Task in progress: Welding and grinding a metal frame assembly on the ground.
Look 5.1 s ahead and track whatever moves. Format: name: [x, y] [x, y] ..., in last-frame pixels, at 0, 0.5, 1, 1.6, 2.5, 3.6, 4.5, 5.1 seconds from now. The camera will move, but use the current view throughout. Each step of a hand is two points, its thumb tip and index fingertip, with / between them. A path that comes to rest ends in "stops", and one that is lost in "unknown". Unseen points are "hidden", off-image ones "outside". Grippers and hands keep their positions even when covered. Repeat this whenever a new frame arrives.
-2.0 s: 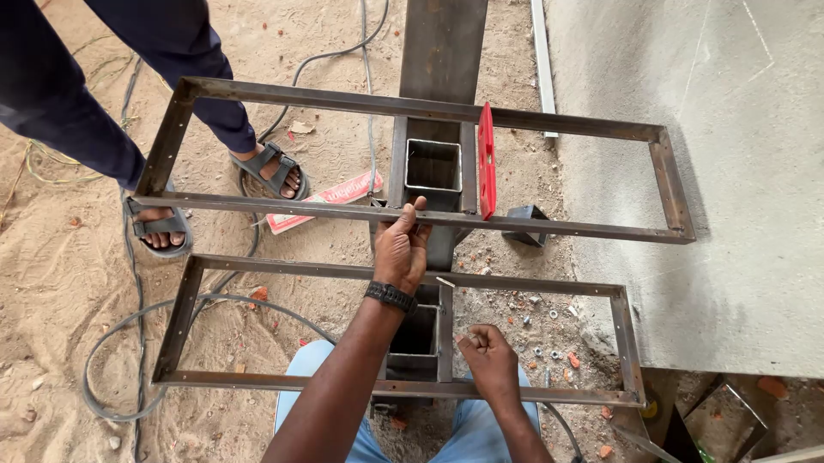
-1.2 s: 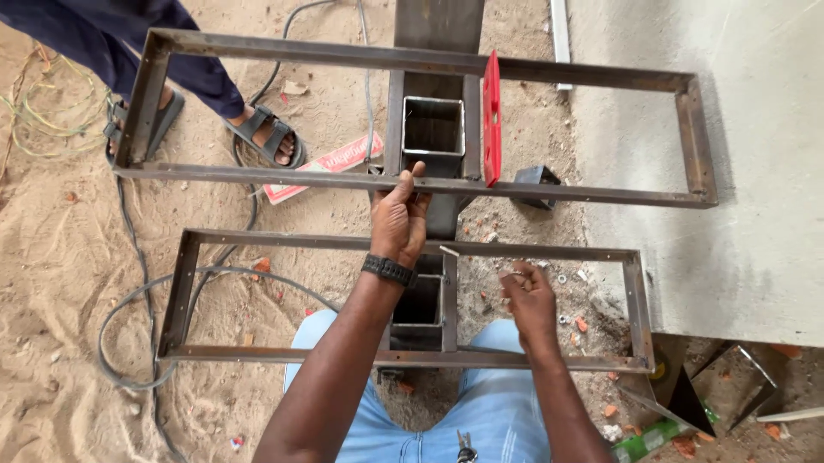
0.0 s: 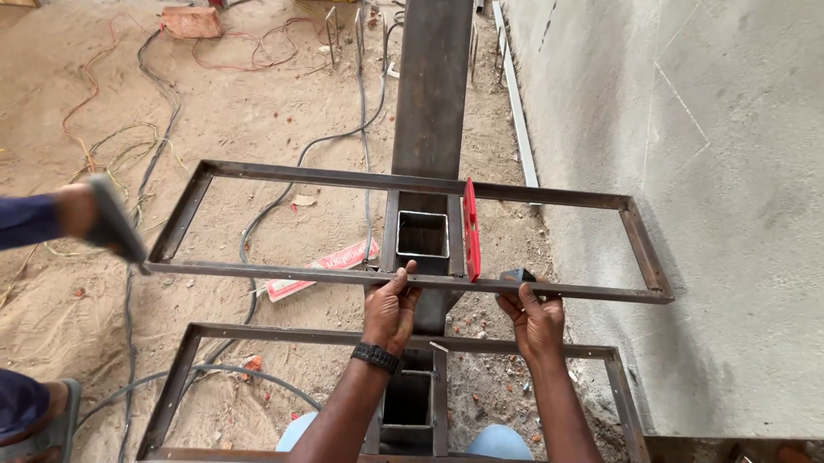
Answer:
rectangular steel frame: [412, 231] [414, 233] [413, 233] [414, 233] [416, 234] [429, 254] [406, 416] [386, 421]
left hand: [400, 271]/[401, 264] [397, 269]/[402, 265] [381, 266]/[391, 268] [378, 264]/[390, 265] [378, 265]/[384, 266] [392, 311]/[395, 288] outside/[377, 453] outside/[370, 455]
right hand: [522, 287]/[524, 281] [526, 284]/[530, 279] [524, 285]/[529, 278] [523, 284]/[526, 281] [525, 283]/[528, 280] [558, 321]/[565, 315] outside outside

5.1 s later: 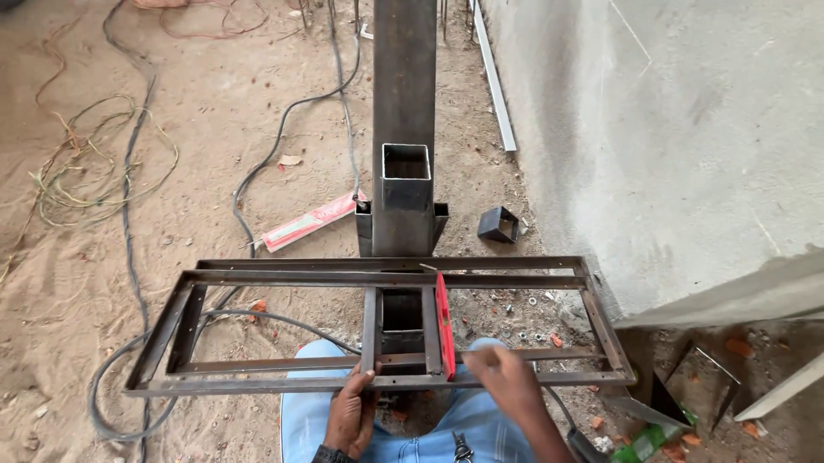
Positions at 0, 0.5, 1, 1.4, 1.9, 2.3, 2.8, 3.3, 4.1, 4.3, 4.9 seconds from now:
rectangular steel frame: [384, 331] [387, 332] [391, 314] [391, 314] [391, 314] [391, 314] [390, 329] [384, 318] [386, 269] [379, 287] [391, 304]
red spirit level: [444, 325] [469, 231] [417, 68] [422, 76] stops
angle-cut square steel tube: [406, 175] [406, 175] [406, 175] [416, 176] [414, 177] [439, 211] [566, 252] [645, 279] [546, 307] [538, 308] [497, 318]
left hand: [368, 373]/[371, 357] [363, 370]/[361, 370] [369, 309]/[356, 293] [401, 164]/[381, 169] [394, 163]/[393, 170] [418, 212]/[405, 180] [409, 393]/[408, 371] [423, 343]/[403, 332] [396, 220]/[401, 213] [397, 244]/[394, 229] [408, 258]/[405, 248]
right hand: [464, 361]/[475, 358] [466, 237]/[474, 231] [413, 88]/[429, 72] [424, 157]/[433, 136] [433, 151]/[432, 146] [463, 206]/[464, 200] [615, 251]/[614, 252] [734, 280]/[749, 284] [601, 289]/[595, 284] [589, 287]/[586, 280] [533, 294]/[528, 286]

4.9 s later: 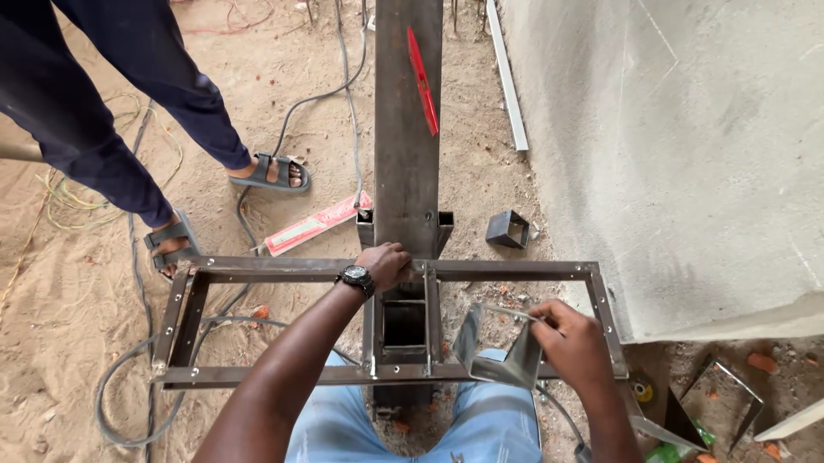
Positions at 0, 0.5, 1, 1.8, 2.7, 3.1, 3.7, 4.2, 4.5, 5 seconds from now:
angle-cut square steel tube: [500, 345] [421, 337] [409, 299] [387, 323] [400, 301] [405, 301] stops
left hand: [408, 275]/[405, 263] [407, 402]/[381, 324] [413, 374]/[368, 299] [402, 376]/[364, 336] [425, 340]/[362, 322] [418, 341]/[373, 323] [378, 325]/[371, 317] [380, 324]/[372, 315] [379, 322]/[371, 315] [359, 289]/[365, 295]
right hand: [538, 322]/[533, 312] [449, 302]/[449, 308] [414, 316]/[411, 338] [429, 353]/[414, 370] [425, 305]/[430, 284] [424, 297]/[429, 276] [425, 296]/[432, 295] [423, 297]/[430, 294] [423, 299]/[430, 287] [429, 293]/[433, 296]

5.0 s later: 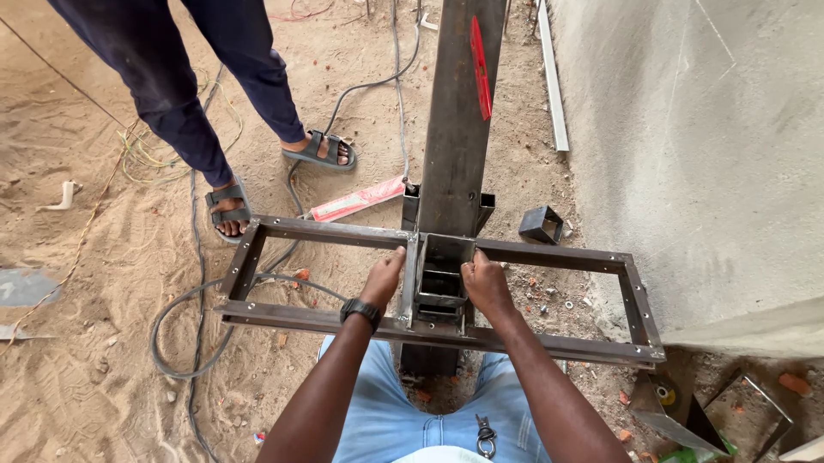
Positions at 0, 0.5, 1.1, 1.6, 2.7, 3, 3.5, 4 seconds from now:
left hand: [400, 252]/[402, 262] [412, 252]/[412, 259] [430, 274]/[427, 274] stops
right hand: [466, 263]/[469, 267] [463, 263]/[469, 260] [463, 261]/[470, 264] [462, 264]/[473, 250] [470, 285]/[464, 285] stops

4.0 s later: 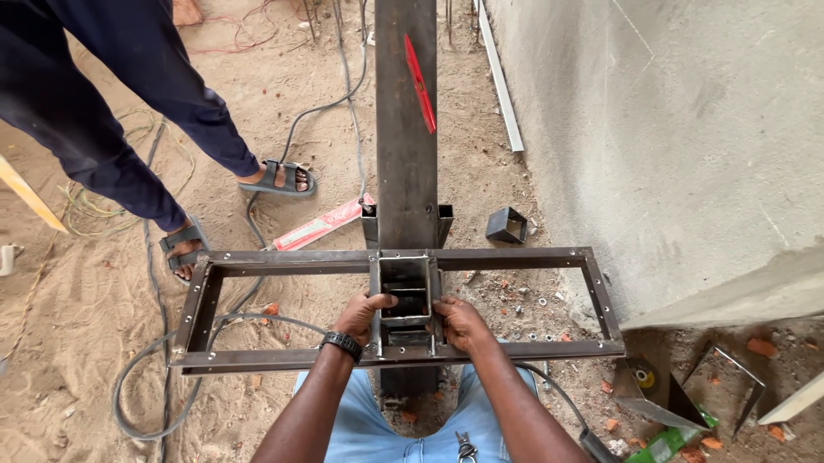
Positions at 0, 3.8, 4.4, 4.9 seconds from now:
welding electrode holder with rod: hidden outside [579, 415] [585, 434]
right hand: [435, 300]/[430, 301] outside [560, 453]/[585, 413] outside/[586, 428]

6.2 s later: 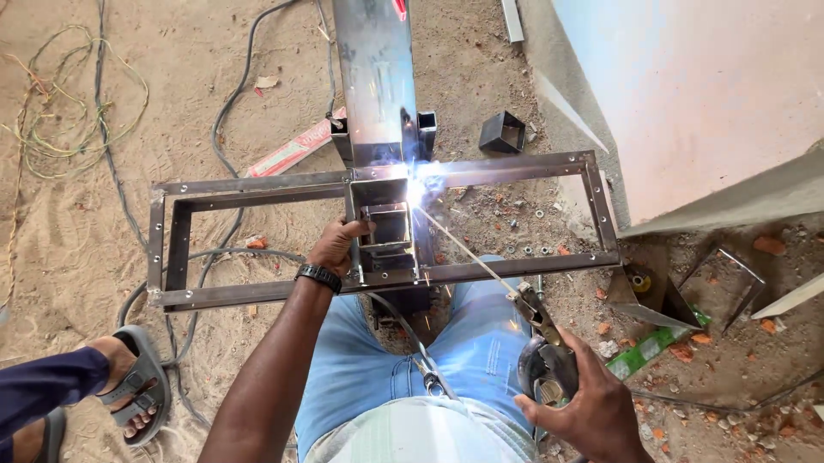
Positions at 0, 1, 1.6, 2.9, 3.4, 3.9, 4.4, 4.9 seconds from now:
angle-cut square steel tube: [381, 212] [379, 214] [378, 217] [388, 209] [397, 203] stops
left hand: [370, 225]/[373, 216] [369, 226]/[374, 218] [367, 225]/[370, 218] [374, 241]/[372, 236] [380, 235]/[378, 231] [377, 233]/[378, 225] [379, 239]/[384, 226] [365, 195]/[383, 203]

